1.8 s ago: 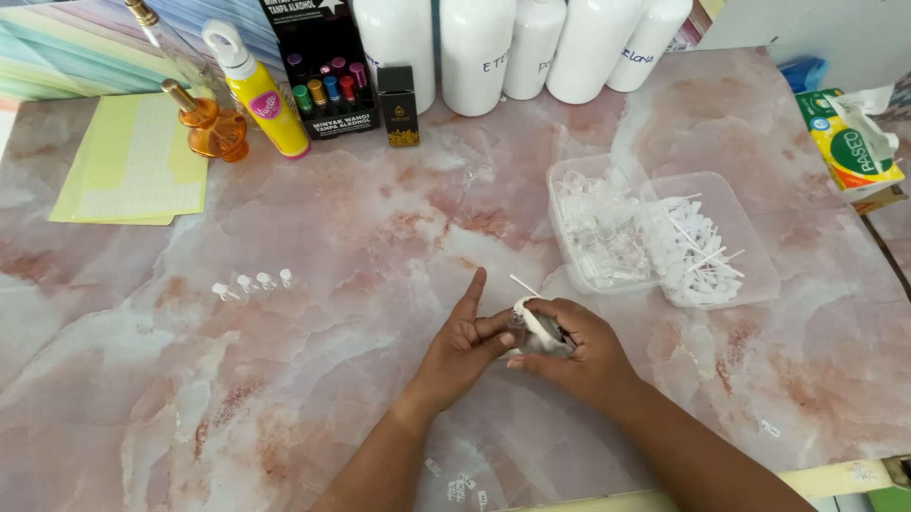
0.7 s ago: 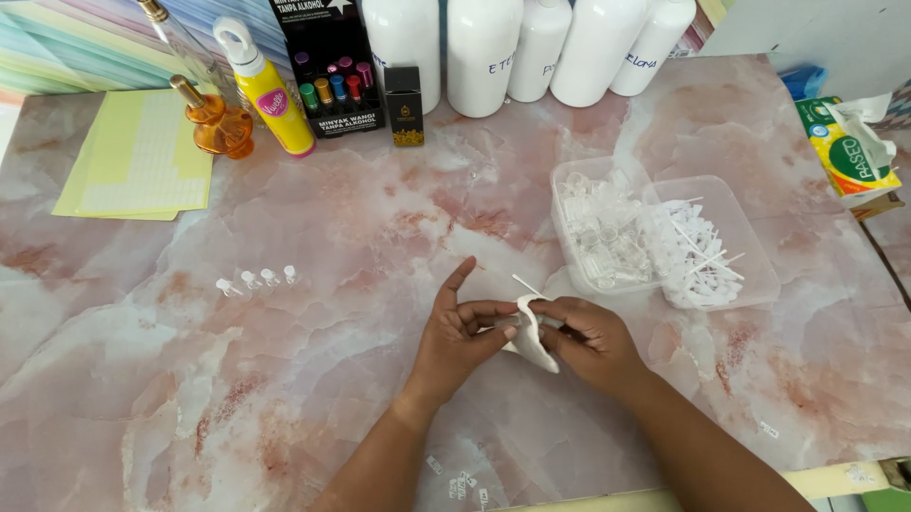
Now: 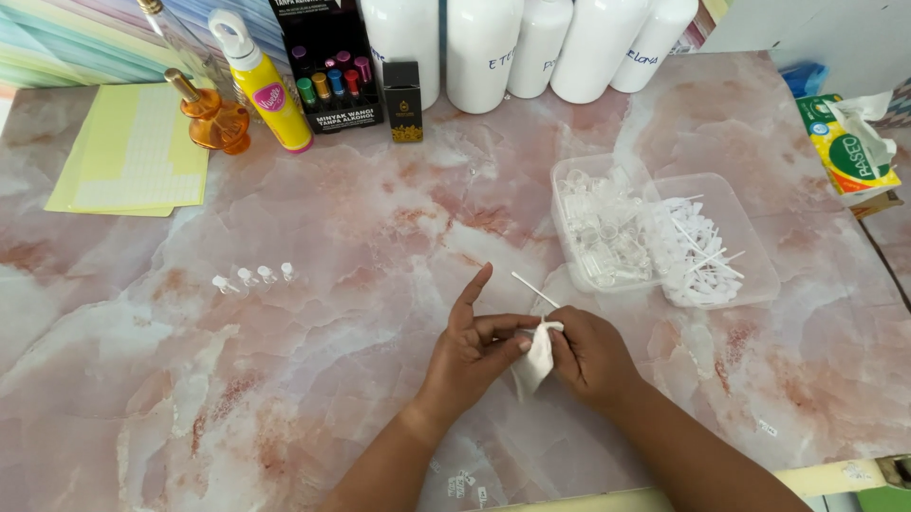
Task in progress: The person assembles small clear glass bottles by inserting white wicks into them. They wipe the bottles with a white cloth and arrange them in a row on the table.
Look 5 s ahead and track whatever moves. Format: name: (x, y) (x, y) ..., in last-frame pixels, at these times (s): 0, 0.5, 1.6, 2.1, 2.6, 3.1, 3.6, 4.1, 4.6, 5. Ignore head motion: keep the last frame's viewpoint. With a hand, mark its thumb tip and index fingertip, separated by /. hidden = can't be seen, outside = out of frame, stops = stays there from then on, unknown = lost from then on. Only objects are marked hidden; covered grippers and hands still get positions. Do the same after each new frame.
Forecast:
white cloth: (535, 358) (527, 350) (523, 350) (531, 365) (538, 359) (549, 367) (526, 344) (529, 325) stops
small clear glass vial: (525, 334) (519, 327) (513, 320) (515, 330) (522, 331) (523, 328) (524, 326) (525, 323) (522, 321) (512, 312)
left hand: (527, 343)/(487, 270) (516, 325)/(489, 269) (515, 324)/(525, 303) (524, 333)/(529, 314) (523, 334)/(526, 314) (526, 330)/(530, 306) (530, 337)/(526, 287) (529, 340)/(522, 295) (521, 328)/(518, 304) (498, 327)/(509, 287)
right hand: (553, 327)/(544, 335) (554, 313)/(537, 320) (528, 324)/(517, 319) (536, 326)/(527, 327) (541, 317)/(533, 318) (539, 316)/(523, 314) (529, 336)/(519, 314) (539, 331)/(527, 318) (541, 331)/(535, 315) (533, 324)/(533, 312)

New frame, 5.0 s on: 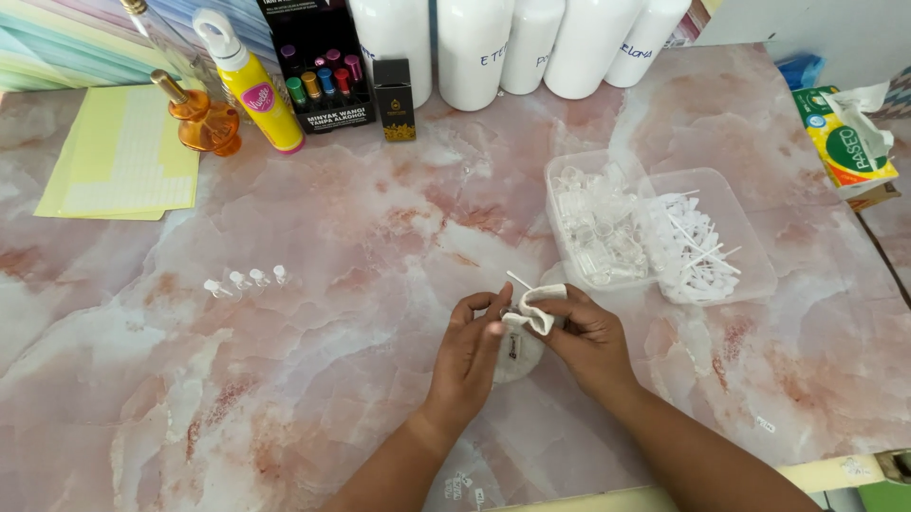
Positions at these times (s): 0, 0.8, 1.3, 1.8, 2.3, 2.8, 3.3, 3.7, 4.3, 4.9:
white cloth: (525, 327) (531, 338) (534, 351) (529, 358) (541, 366) (547, 361) (534, 366) (611, 339) (595, 332) (646, 342)
small clear glass vial: (507, 311) (525, 322) (520, 324) (514, 327) (526, 328) (526, 331) (514, 325) (481, 301) (508, 311) (499, 308)
left hand: (492, 327)/(503, 286) (528, 337)/(526, 303) (521, 331)/(527, 301) (523, 333)/(522, 300) (526, 338)/(526, 313) (523, 338)/(526, 315) (517, 332)/(513, 308) (490, 311)/(482, 286) (514, 320)/(504, 296) (497, 316)/(491, 285)
right hand: (528, 323)/(528, 311) (529, 312)/(525, 300) (529, 312)/(522, 315) (531, 312)/(516, 311) (536, 299)/(522, 314) (538, 309)/(526, 316) (523, 330)/(517, 331) (616, 327)/(609, 337) (580, 317)/(578, 304) (519, 335)/(514, 330)

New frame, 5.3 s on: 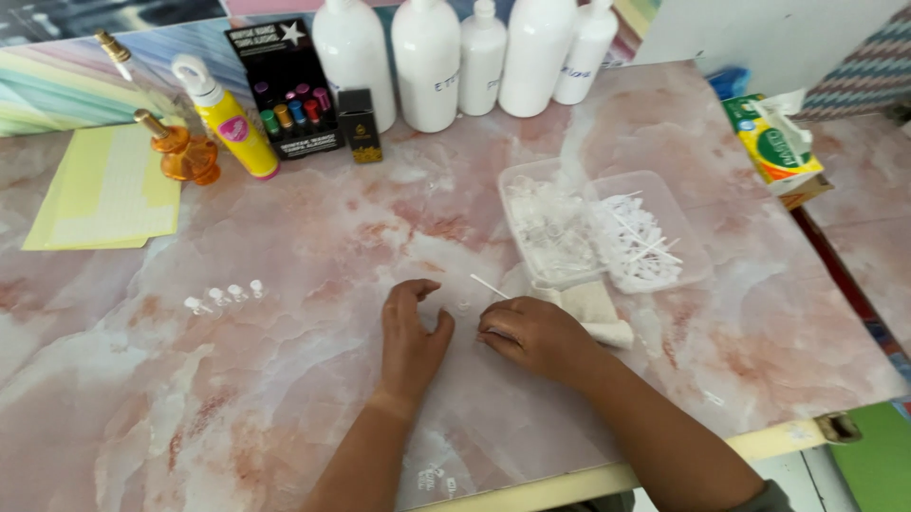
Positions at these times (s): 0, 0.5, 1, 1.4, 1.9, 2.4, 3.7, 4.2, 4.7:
white wick stopper: hidden hidden hidden (635, 233) (555, 265) (487, 292) (481, 300) (482, 304) (471, 303)
left hand: (437, 310)/(432, 287) (669, 291)/(679, 250) (687, 310)/(681, 248) (636, 297)/(663, 254) (486, 331)/(443, 272) (466, 319)/(458, 303) (472, 316)/(468, 298) stops
right hand: (483, 337)/(482, 331) (678, 257)/(671, 248) (657, 266)/(652, 264) (633, 226)/(647, 224) (474, 281)/(475, 280) (490, 289)/(489, 287) (483, 301)/(487, 286) (492, 313)/(483, 294) (478, 310)/(464, 292)

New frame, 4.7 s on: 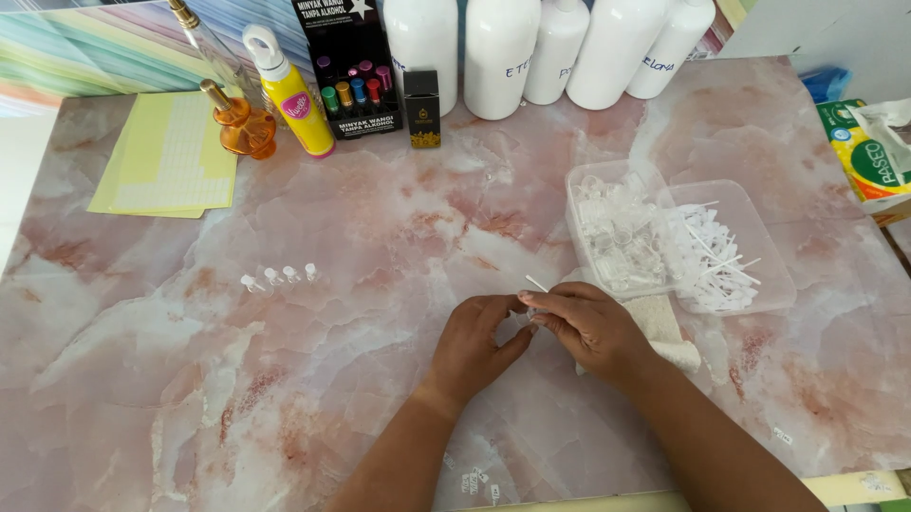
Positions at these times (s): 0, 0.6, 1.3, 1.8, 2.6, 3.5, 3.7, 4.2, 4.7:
small clear glass vial: (531, 316) (532, 313) (519, 303) (502, 298) (325, 277) (329, 280) stops
white wick stopper: (534, 309) (536, 306) (531, 297) (515, 287) (323, 267) stops
left hand: (534, 323)/(528, 301) (534, 326)/(530, 307) (521, 314)/(514, 291) (500, 310)/(493, 287) (383, 310)/(319, 284) (379, 299)/(310, 289) (382, 300)/(311, 289) (383, 298)/(312, 291) (423, 309)/(391, 288)
right hand: (539, 316)/(527, 296) (532, 319)/(528, 288) (519, 314)/(524, 288) (506, 312)/(511, 280) (334, 284)/(328, 240) (337, 291)/(313, 242) (338, 292)/(312, 243) (342, 288)/(315, 241) (392, 259)/(372, 218)

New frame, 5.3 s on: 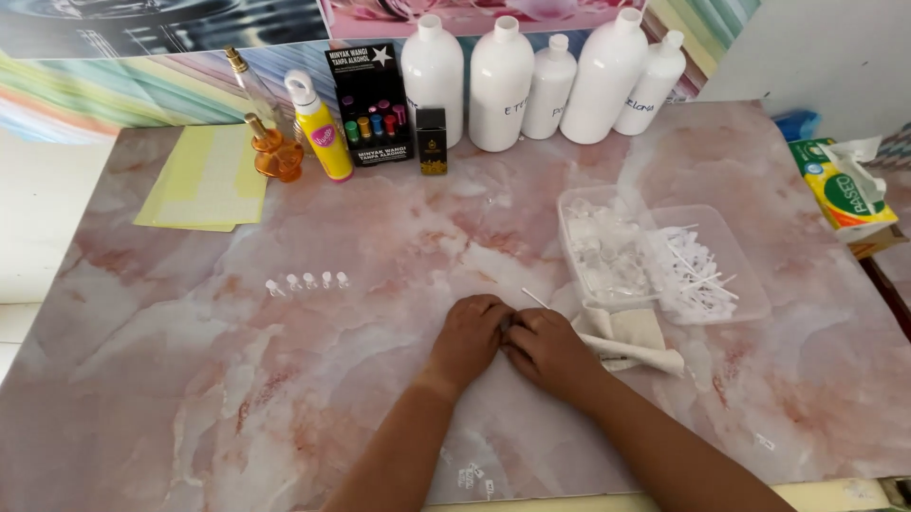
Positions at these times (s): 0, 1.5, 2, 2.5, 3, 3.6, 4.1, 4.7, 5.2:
small clear glass vial: hidden hidden (625, 264) (520, 314) (496, 300) (497, 301) (499, 300) (496, 302) (508, 310)
left hand: (496, 318)/(506, 316) (673, 258)/(628, 237) (629, 292)/(617, 240) (522, 321)/(520, 300) (508, 309)/(505, 282) (504, 310)/(504, 280) (507, 310)/(507, 282) (501, 312)/(508, 288) (511, 320)/(520, 294)
right hand: (506, 346)/(510, 340) (631, 279)/(633, 267) (612, 281)/(618, 245) (524, 327)/(532, 290) (537, 316)/(535, 302) (536, 302)/(533, 292) (544, 311)/(544, 304) (553, 299)/(551, 295) (547, 305)/(542, 302)

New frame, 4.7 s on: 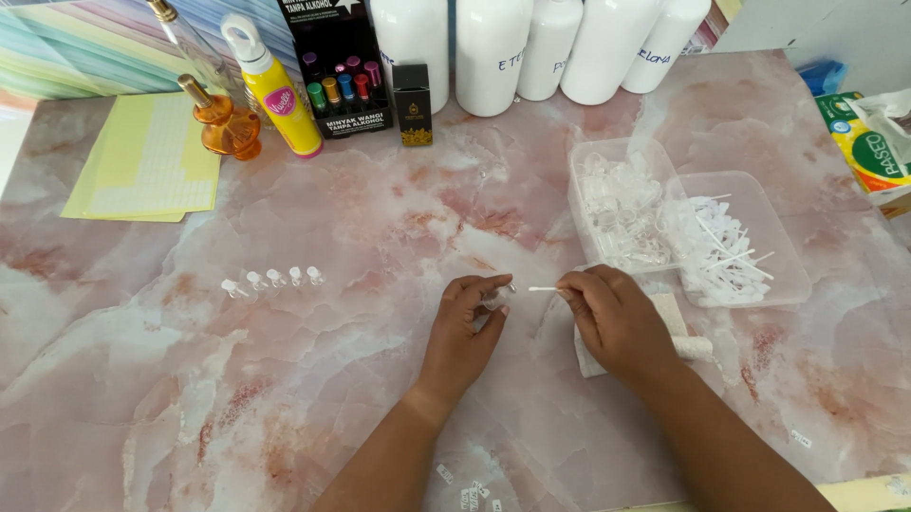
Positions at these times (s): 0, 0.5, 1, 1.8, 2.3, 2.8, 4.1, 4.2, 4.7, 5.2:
small clear glass vial: (497, 296) (511, 305) (504, 305) (509, 308) (511, 303) (513, 315) (513, 305) (515, 302) (518, 309) (515, 302)
white cotton swab: (548, 289) (538, 301) (535, 303) (534, 309) (537, 306) (533, 319) (530, 309) (533, 302) stops
left hand: (503, 308)/(510, 279) (514, 317)/(525, 286) (524, 321)/(509, 278) (513, 309)/(511, 291) (506, 301)/(507, 287) (505, 303)/(512, 295) (511, 310)/(507, 276) stops
right hand: (565, 291)/(561, 286) (558, 299)/(550, 294) (566, 300)/(554, 291) (559, 296)/(545, 303) (560, 305)/(548, 309) (567, 306)/(541, 305) (550, 311)/(544, 305) (560, 308)/(552, 299) (568, 303)/(551, 293) (562, 303)/(553, 302)

